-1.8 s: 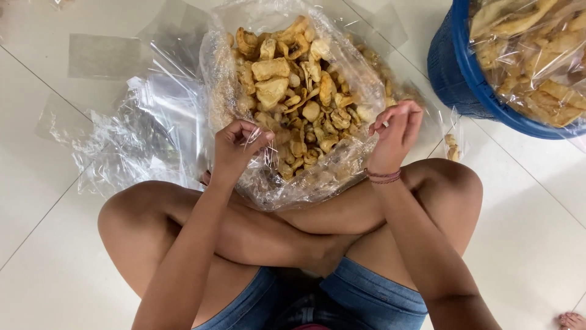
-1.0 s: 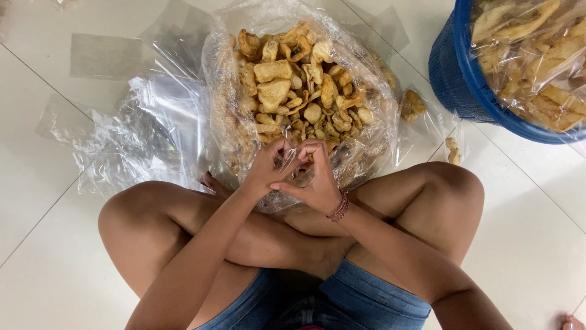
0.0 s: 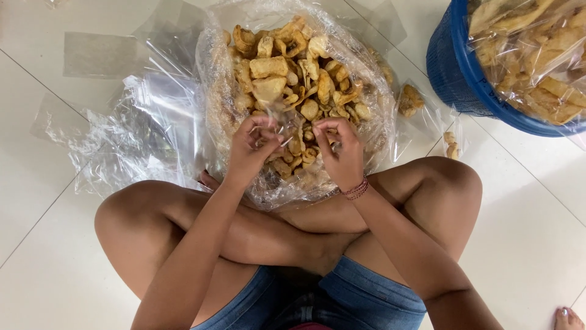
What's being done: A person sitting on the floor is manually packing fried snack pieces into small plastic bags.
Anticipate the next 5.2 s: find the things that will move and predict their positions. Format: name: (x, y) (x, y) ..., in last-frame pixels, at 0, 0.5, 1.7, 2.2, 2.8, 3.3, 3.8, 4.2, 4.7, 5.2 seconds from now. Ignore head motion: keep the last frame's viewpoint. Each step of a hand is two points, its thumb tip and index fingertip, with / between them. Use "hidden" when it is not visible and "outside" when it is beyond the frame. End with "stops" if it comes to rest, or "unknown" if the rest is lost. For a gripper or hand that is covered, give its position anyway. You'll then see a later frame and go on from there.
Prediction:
small clear plastic bag: (287, 134) (290, 134) (296, 135) (297, 126) (299, 149) (263, 130) (258, 129) (256, 128) (256, 134) (252, 133)
long fried snack piece: hidden hidden hidden hidden hidden hidden hidden (300, 138) (289, 152) (288, 159)
left hand: (281, 142)/(274, 123) (282, 144)/(278, 139) (302, 161)/(308, 151) (297, 161)/(300, 148) (303, 169)/(291, 112) (246, 128)/(255, 108) (231, 124)/(256, 107) (226, 123)/(252, 109) (237, 124)/(257, 122) (223, 120)/(244, 113)
right hand: (317, 130)/(317, 130) (287, 158)/(289, 156) (304, 151)/(308, 163) (305, 153)/(308, 153) (297, 174)/(293, 132) (311, 133)/(308, 127) (297, 155)/(297, 137) (315, 152)/(316, 132) (298, 167)/(305, 153) (298, 174)/(302, 159)

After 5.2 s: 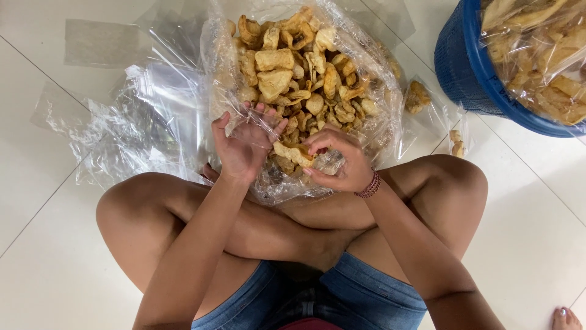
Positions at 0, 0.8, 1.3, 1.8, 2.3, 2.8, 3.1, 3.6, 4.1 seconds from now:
small clear plastic bag: (255, 126) (271, 129) (283, 131) (286, 128) (276, 129) (280, 125) (282, 122) (289, 120) (287, 122)
long fried snack piece: (293, 154) (286, 143) (275, 121) (272, 116) (267, 112) (268, 112) (278, 116) (289, 112) (284, 115)
round fried snack piece: hidden hidden hidden hidden (311, 155) (312, 136) (285, 145) stops
left hand: (227, 113)/(248, 106) (269, 129)/(294, 128) (298, 137)/(301, 116) (258, 114)/(271, 101) (252, 111)/(265, 103) (251, 110)/(263, 110) (264, 114)/(272, 104) (282, 128)/(286, 116) (302, 144)/(300, 126)
right hand: (303, 170)/(307, 154) (295, 156)/(297, 143) (314, 138)/(310, 133) (325, 129)/(319, 124) (314, 157)/(313, 149) (323, 145)/(326, 133) (302, 152)/(300, 145) (303, 145)/(304, 141) (299, 149)/(296, 133)

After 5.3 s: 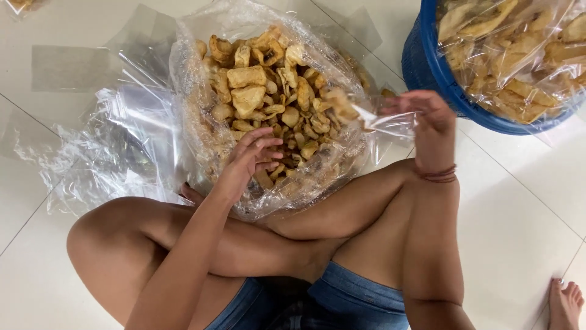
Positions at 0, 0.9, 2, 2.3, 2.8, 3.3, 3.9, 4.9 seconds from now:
small clear plastic bag: (368, 116) (394, 141) stops
long fried snack piece: (339, 103) (388, 137) stops
round fried snack piece: (348, 114) (400, 147) stops
small clear plastic bag: hidden hidden (159, 129) (252, 140) (280, 159) (282, 177) (279, 171) (268, 207)
left hand: (260, 142)/(271, 130) (126, 125)/(114, 111) (168, 124)/(148, 108) (245, 154)/(239, 137) (273, 171)/(271, 145) (279, 175)/(289, 162) (275, 175)/(272, 147) (281, 190)/(286, 167)
right hand: (406, 116)/(400, 97) (450, 155)/(453, 134) (358, 117)/(350, 114) (306, 146)/(305, 129) (302, 156)/(305, 146) (300, 162)/(305, 163) (308, 156)/(301, 172) (290, 207)/(279, 204)

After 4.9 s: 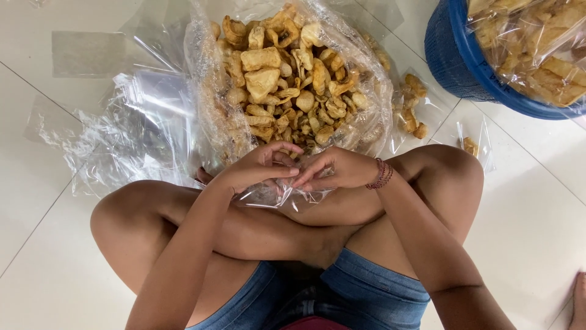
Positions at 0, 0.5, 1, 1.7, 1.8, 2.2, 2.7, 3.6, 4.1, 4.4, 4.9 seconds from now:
small clear plastic bag: (282, 191) (273, 145) (295, 133) (285, 130) (287, 125) (288, 120) (297, 122) (293, 135) (277, 144) (279, 138) (245, 117)
left hand: (295, 174)/(300, 151) (199, 103)/(228, 84) (281, 171)/(277, 97) (271, 134)/(268, 100) (274, 135)/(267, 101) (273, 136)/(263, 100) (276, 140)/(265, 101) (268, 122)/(288, 111) (302, 187)/(309, 146) (306, 172)/(310, 129) (243, 122)/(253, 100)
right hand: (305, 192)/(293, 188) (306, 160)/(291, 145) (315, 150)/(300, 124) (309, 135)/(308, 126) (314, 132)/(318, 127) (336, 130)/(319, 114) (347, 130)/(330, 115) (325, 146)/(292, 112) (371, 123)/(296, 115) (376, 120)/(293, 117) (327, 113)/(314, 114)

